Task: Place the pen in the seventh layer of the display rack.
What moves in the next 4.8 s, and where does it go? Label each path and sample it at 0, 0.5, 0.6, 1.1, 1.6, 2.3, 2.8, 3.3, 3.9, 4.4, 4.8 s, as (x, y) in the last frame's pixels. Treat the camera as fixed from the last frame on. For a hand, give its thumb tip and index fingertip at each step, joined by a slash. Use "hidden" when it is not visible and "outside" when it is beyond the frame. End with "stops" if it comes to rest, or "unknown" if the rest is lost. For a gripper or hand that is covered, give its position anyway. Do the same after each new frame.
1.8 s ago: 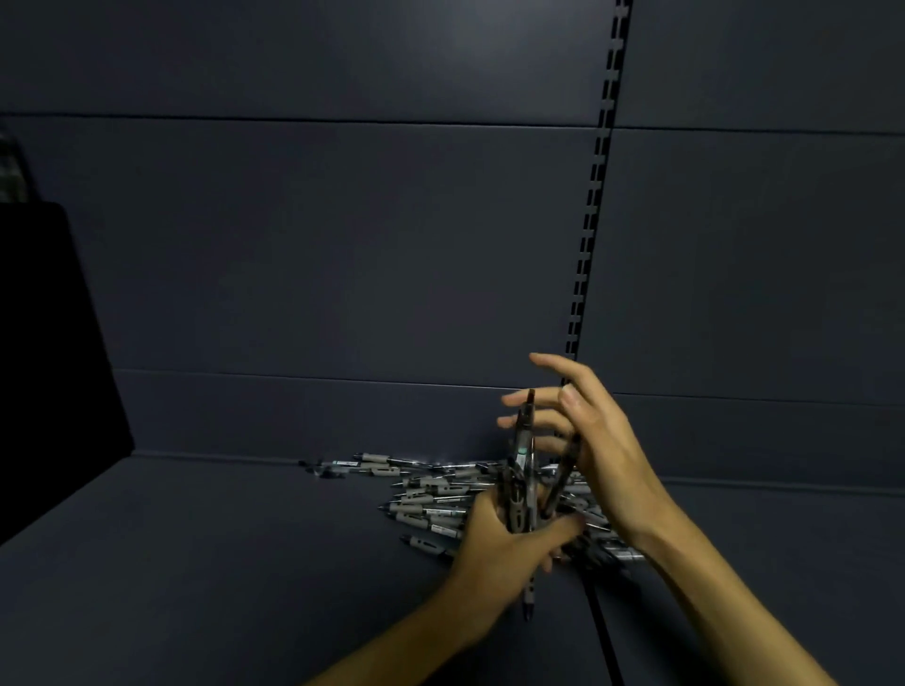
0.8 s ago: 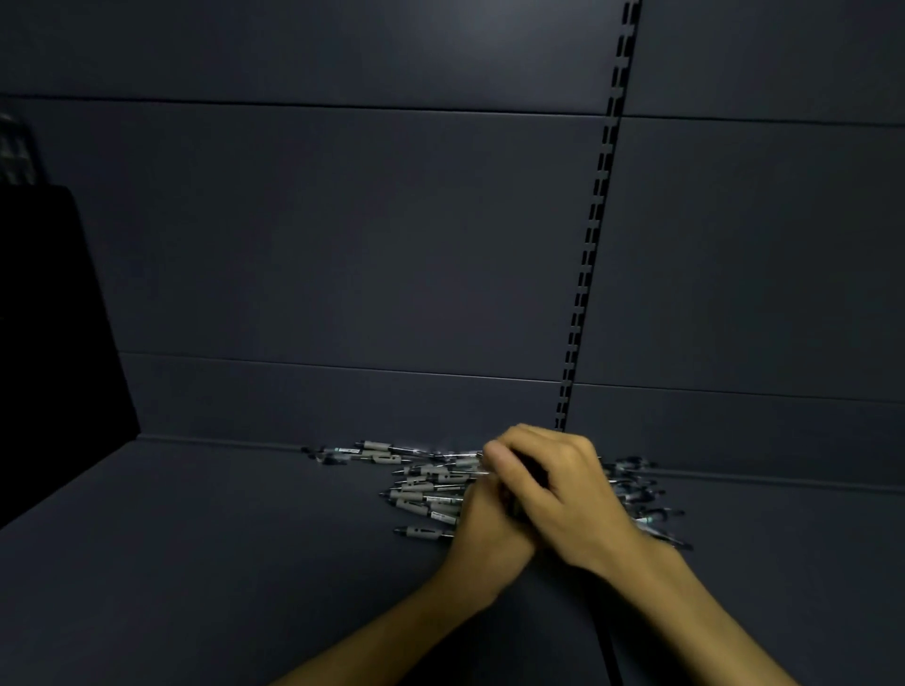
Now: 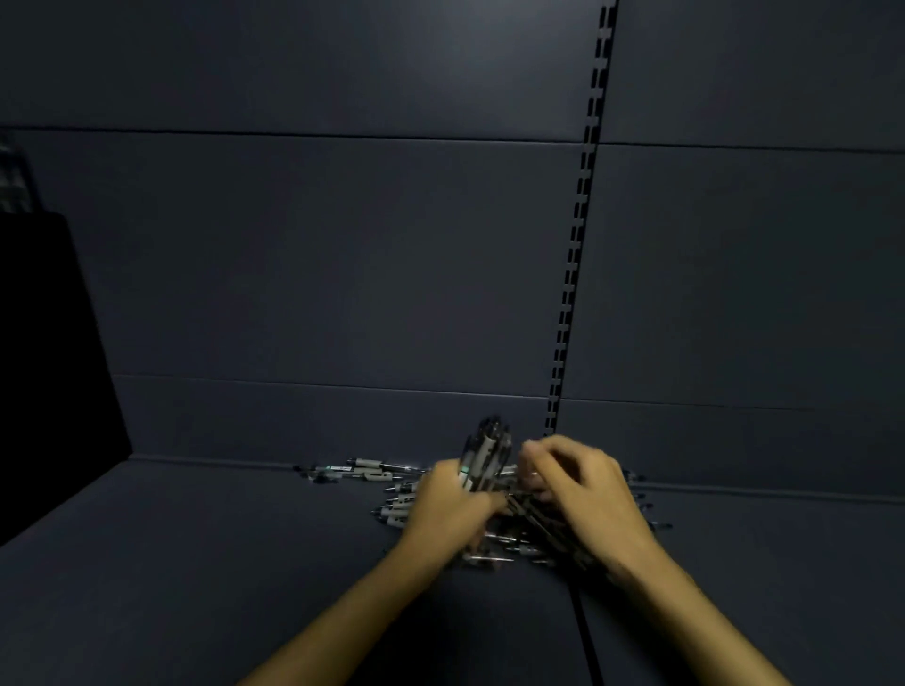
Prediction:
bunch of gel pens: (482, 460) (345, 426) (304, 421) (164, 414) outside outside outside outside outside outside outside
clear gel pen with grey grip: hidden hidden hidden (178, 413) outside outside outside outside hidden hidden hidden
left hand: (499, 504)/(493, 498) (343, 478)/(344, 473) (305, 472)/(301, 470) (183, 463)/(160, 463) outside outside outside outside outside outside outside
right hand: (522, 444)/(517, 463) (338, 439)/(343, 462) (295, 433)/(294, 458) (162, 427)/(170, 436) outside outside outside outside outside outside outside

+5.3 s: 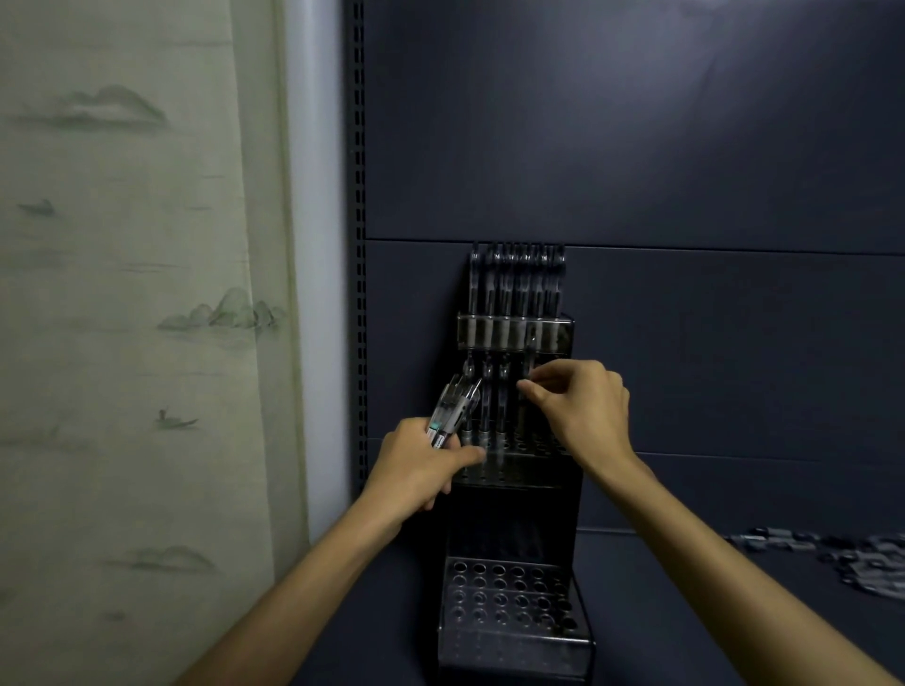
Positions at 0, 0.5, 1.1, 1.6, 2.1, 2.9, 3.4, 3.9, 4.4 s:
bunch of gel pens: (451, 413) (454, 412) (458, 417) (465, 418) (453, 406) (452, 411) (457, 413) (467, 414) (476, 420)
clear gel pen with grey grip: (526, 386) (521, 404) (521, 402) hidden hidden hidden hidden hidden hidden
clear gel pen with grey grip: hidden hidden hidden (513, 406) (562, 369) (541, 401) (539, 408) hidden hidden
left hand: (486, 448)/(456, 458) (490, 448)/(460, 458) (494, 445)/(468, 466) (506, 438)/(488, 470) (489, 421)/(476, 457) (484, 427)/(471, 457) (490, 429)/(476, 458) (499, 442)/(487, 462) (511, 439)/(480, 460)
right hand: (521, 377)/(529, 372) (515, 406)/(524, 407) (522, 409)/(516, 411) (506, 407)/(507, 427) (563, 364)/(560, 363) (538, 397)/(545, 388) (536, 415)/(539, 405) (492, 398)/(489, 383) (503, 392)/(505, 394)

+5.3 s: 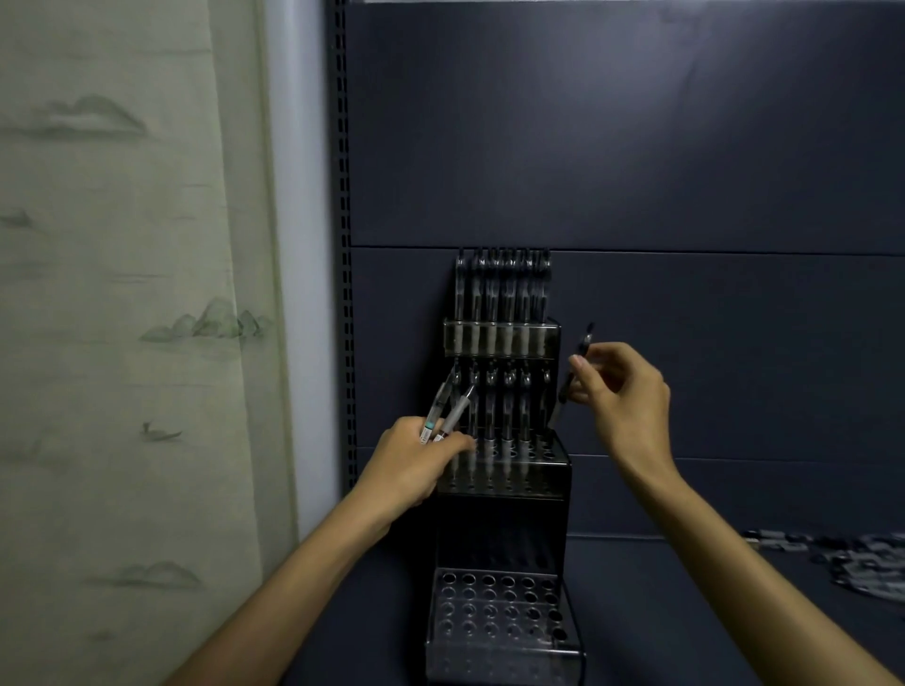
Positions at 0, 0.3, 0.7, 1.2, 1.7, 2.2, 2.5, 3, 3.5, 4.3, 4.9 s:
bunch of gel pens: (444, 413) (437, 419) (434, 425) (433, 425) (434, 444) (425, 432) hidden hidden hidden hidden hidden
clear gel pen with grey grip: (571, 375) (550, 392) (543, 409) (542, 412) hidden hidden hidden hidden hidden hidden hidden
clear gel pen with grey grip: hidden hidden hidden hidden (451, 415) (471, 378) (476, 371) (455, 394) (451, 414) stops
clear gel pen with grey grip: hidden hidden hidden hidden hidden hidden (403, 434) (405, 436) (410, 437) (426, 468) (457, 434)
left hand: (470, 437)/(444, 454) (463, 441)/(432, 458) (460, 445)/(427, 463) (457, 448)/(426, 465) (456, 453)/(431, 483) (436, 443)/(408, 476) (417, 443)/(387, 475) (423, 448)/(390, 478) (427, 447)/(398, 479) (456, 492)/(450, 488) (463, 468)/(437, 486)
right hand: (577, 357)/(581, 353) (551, 368)/(557, 358) (541, 401)/(549, 396) (524, 393)/(534, 383) (437, 412)/(438, 412) (490, 351)/(489, 341) (484, 341)/(494, 328) (456, 368)/(467, 356) (446, 401)/(459, 393) (455, 479)/(426, 450) (491, 440)/(476, 419)

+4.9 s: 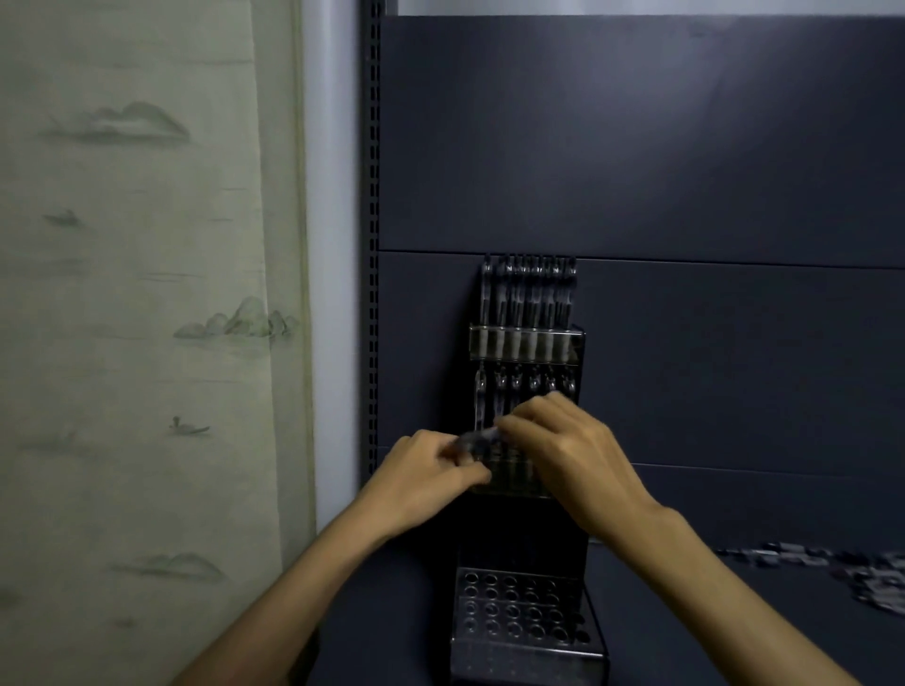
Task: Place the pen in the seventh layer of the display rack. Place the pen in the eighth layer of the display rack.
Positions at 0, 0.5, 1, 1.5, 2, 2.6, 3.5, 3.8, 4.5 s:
clear gel pen with grey grip: (485, 436) (505, 400) (496, 417) (498, 420) (497, 419) hidden hidden hidden hidden
left hand: (489, 469)/(465, 485) (483, 480)/(463, 495) (482, 482)/(463, 496) (479, 494)/(461, 508) (538, 499)/(543, 474) (736, 525)/(714, 480) (855, 568)/(823, 527) (832, 563)/(809, 535) (810, 556)/(791, 553)
right hand: (517, 443)/(502, 422) (500, 395)/(508, 383) (488, 422)/(498, 422) (494, 434)/(500, 423) (552, 474)/(553, 456) (762, 541)/(751, 519) outside outside outside

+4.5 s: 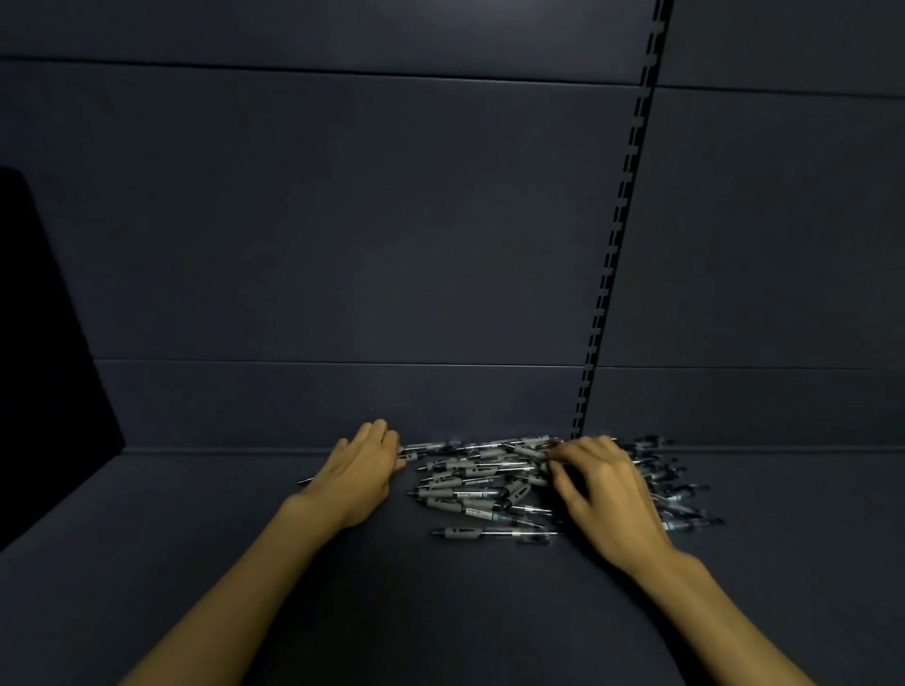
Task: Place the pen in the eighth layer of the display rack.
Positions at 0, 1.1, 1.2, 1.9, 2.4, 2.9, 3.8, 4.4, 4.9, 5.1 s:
bunch of gel pens: hidden (458, 515) (464, 521) (466, 413) (502, 445) (485, 458) (455, 441) (234, 431) (64, 412) outside
clear gel pen with grey grip: hidden hidden hidden hidden hidden hidden hidden (247, 423) (135, 383) outside
left hand: (403, 452)/(396, 449) (488, 535)/(457, 516) (479, 543)/(452, 525) (511, 445)/(472, 454) (539, 474)/(529, 477) (514, 466)/(526, 457) (491, 473)/(495, 467) (259, 454)/(264, 457) (82, 447)/(83, 460) outside
right hand: (555, 468)/(551, 462) (562, 462)/(558, 460) (564, 461)/(559, 459) (561, 455)/(556, 450) (514, 382)/(507, 333) (502, 407)/(468, 414) (457, 449)/(465, 467) (237, 417)/(227, 436) (132, 368)/(130, 387) outside

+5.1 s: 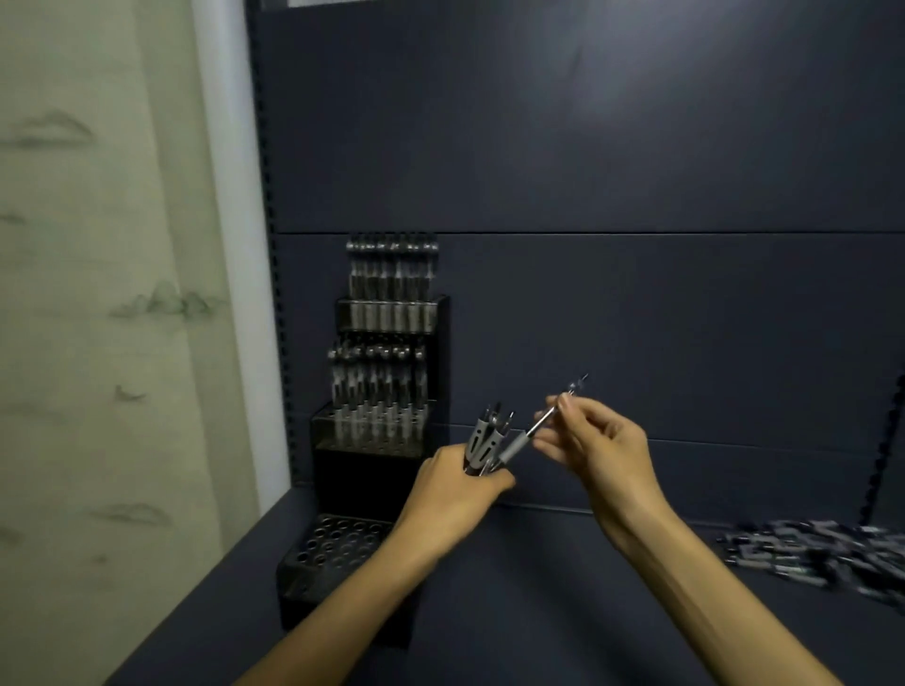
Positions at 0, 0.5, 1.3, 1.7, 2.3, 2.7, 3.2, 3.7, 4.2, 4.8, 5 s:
bunch of gel pens: (484, 444) (290, 424) (305, 418) (311, 426) (310, 419) (315, 425) (303, 424) (303, 426) (310, 426) stops
clear gel pen with grey grip: (542, 421) (380, 348) (368, 383) (369, 388) hidden hidden hidden hidden hidden hidden hidden
clear gel pen with grey grip: hidden hidden hidden hidden (325, 406) (342, 398) (398, 351) (391, 355) (384, 371) (385, 385) (368, 379)
left hand: (511, 473)/(492, 486) (311, 456)/(280, 462) (323, 445)/(299, 451) (331, 452)/(304, 458) (338, 425)/(329, 450) (341, 430)/(330, 452) (327, 439)/(290, 457) (327, 440)/(288, 457) (332, 442)/(293, 459) (336, 447)/(294, 461) (342, 445)/(299, 460)
right hand: (562, 401)/(545, 409) (380, 328)/(389, 324) (361, 370)/(375, 368) (364, 384)/(375, 381) (316, 408)/(326, 419) (334, 392)/(347, 403) (396, 331)/(409, 317) (388, 332)/(403, 317) (378, 347)/(395, 339) (381, 378)/(394, 366) (371, 378)/(365, 374)

